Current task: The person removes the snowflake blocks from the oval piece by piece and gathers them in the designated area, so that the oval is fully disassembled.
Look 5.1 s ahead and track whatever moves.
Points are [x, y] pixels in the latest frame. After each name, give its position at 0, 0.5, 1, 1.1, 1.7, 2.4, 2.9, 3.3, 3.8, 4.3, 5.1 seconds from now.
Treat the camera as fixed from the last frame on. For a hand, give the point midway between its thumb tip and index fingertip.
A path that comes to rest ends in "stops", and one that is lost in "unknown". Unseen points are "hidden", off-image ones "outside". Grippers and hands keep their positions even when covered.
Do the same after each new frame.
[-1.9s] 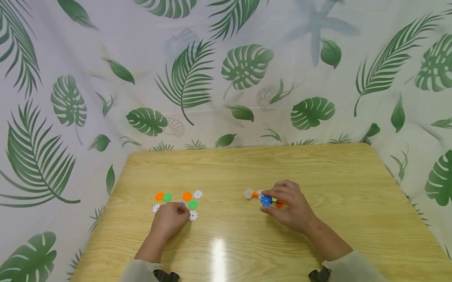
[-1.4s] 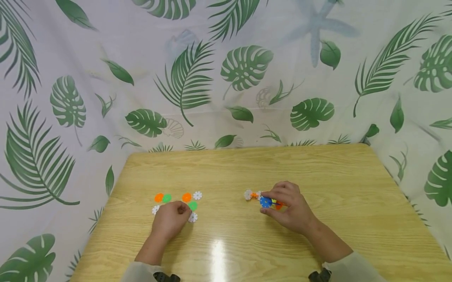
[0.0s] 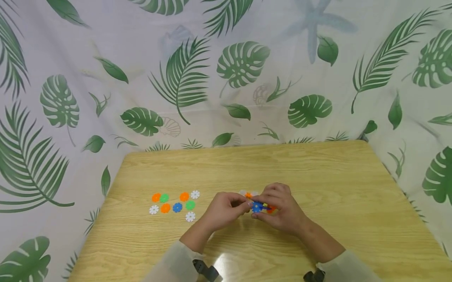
chain of interlocked snowflake blocks: [263, 204] [262, 202] [258, 199] [258, 199] [269, 193] [267, 194] [266, 195] [266, 195] [265, 196] [265, 199] [265, 206]
blue snowflake block: [256, 207] [255, 205] [253, 206] [252, 206] [225, 199] [194, 202] [180, 215] stops
dark blue snowflake block: [264, 206] [262, 206] [258, 206] [257, 206] [269, 202] [264, 204] [264, 204] [264, 204] [262, 204] [260, 208] [255, 211]
orange snowflake block: hidden hidden hidden hidden [279, 203] [274, 205] [274, 204] [273, 204] [272, 205] [269, 208] [263, 211]
left hand: [257, 200] [256, 200] [255, 200] [254, 200] [230, 195] [201, 197] [188, 207] [187, 210] [187, 204] [209, 200] [253, 206]
right hand: [257, 203] [262, 201] [262, 203] [262, 204] [271, 200] [267, 202] [267, 202] [267, 202] [266, 203] [263, 205] [258, 210]

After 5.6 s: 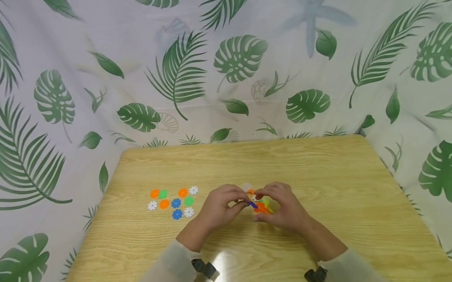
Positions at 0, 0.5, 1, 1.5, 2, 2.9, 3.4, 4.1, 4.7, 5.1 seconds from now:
chain of interlocked snowflake blocks: [261, 201] [259, 202] [258, 201] [265, 200] [272, 197] [268, 198] [267, 200] stops
dark blue snowflake block: [253, 204] [248, 198] [247, 200] [228, 188] [211, 189] [191, 199] [179, 204] [169, 212] [166, 216] [165, 215]
orange snowflake block: [260, 208] [256, 202] [256, 201] [266, 193] [274, 190] [271, 192] [269, 194] stops
left hand: [255, 198] [251, 194] [249, 195] [234, 187] [216, 188] [198, 195] [187, 199] [177, 205] [174, 208] [173, 209]
right hand: [258, 201] [259, 198] [258, 197] [266, 191] [274, 188] [272, 191] [270, 192] stops

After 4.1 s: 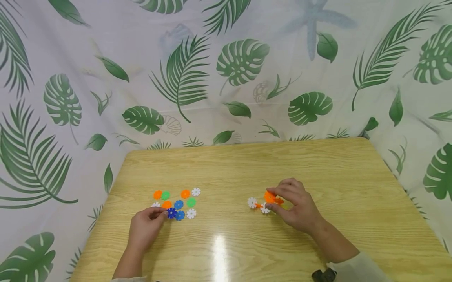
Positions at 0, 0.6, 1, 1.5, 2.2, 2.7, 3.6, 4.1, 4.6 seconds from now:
left hand: [180, 206] [177, 209] [176, 210] [177, 210] [182, 203] [193, 199] [212, 191] [221, 189] [235, 190]

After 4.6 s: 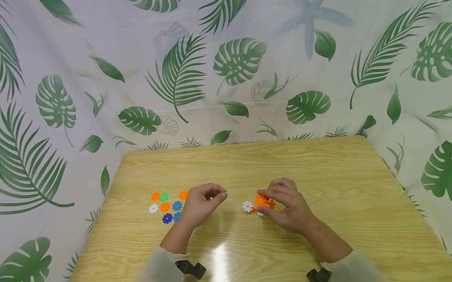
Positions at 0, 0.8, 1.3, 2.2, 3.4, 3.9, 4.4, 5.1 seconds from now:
chain of interlocked snowflake blocks: [262, 207] [262, 206] [264, 207] [260, 205] [272, 203] stops
orange snowflake block: [261, 201] [257, 203] [256, 204] [252, 205] [220, 199] [207, 201] [194, 201] [175, 207]
left hand: [234, 190] [255, 196] [258, 198] [254, 199] [226, 193] [214, 195] [201, 196] [183, 200]

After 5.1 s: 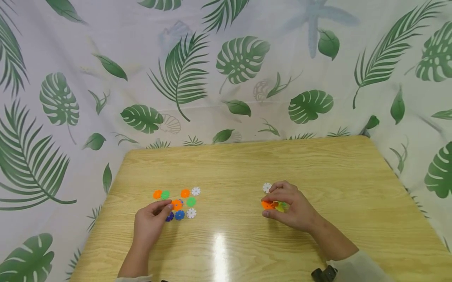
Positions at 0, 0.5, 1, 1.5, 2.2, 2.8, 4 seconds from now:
orange snowflake block: [177, 205] [164, 209] [159, 214] [158, 216] stops
left hand: [184, 199] [173, 203] [168, 206] [166, 209] [164, 208] [174, 200] [215, 193]

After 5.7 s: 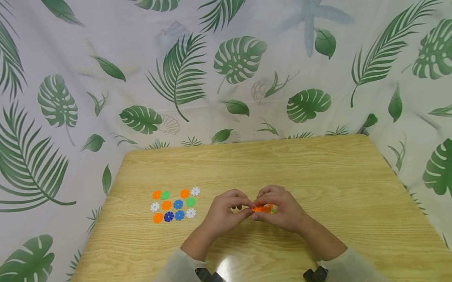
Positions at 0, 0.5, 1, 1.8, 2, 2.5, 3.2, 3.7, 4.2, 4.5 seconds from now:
orange snowflake block: [256, 209] [252, 205] [249, 203] [245, 202] [244, 202] [223, 199] [212, 208] [206, 214] [197, 222] [194, 223]
left hand: [259, 204] [255, 200] [253, 199] [250, 200] [245, 197] [229, 195] [218, 202] [212, 207] [202, 214] [196, 216]
right hand: [257, 208] [257, 204] [257, 202] [256, 203] [257, 200] [268, 194] [267, 197] stops

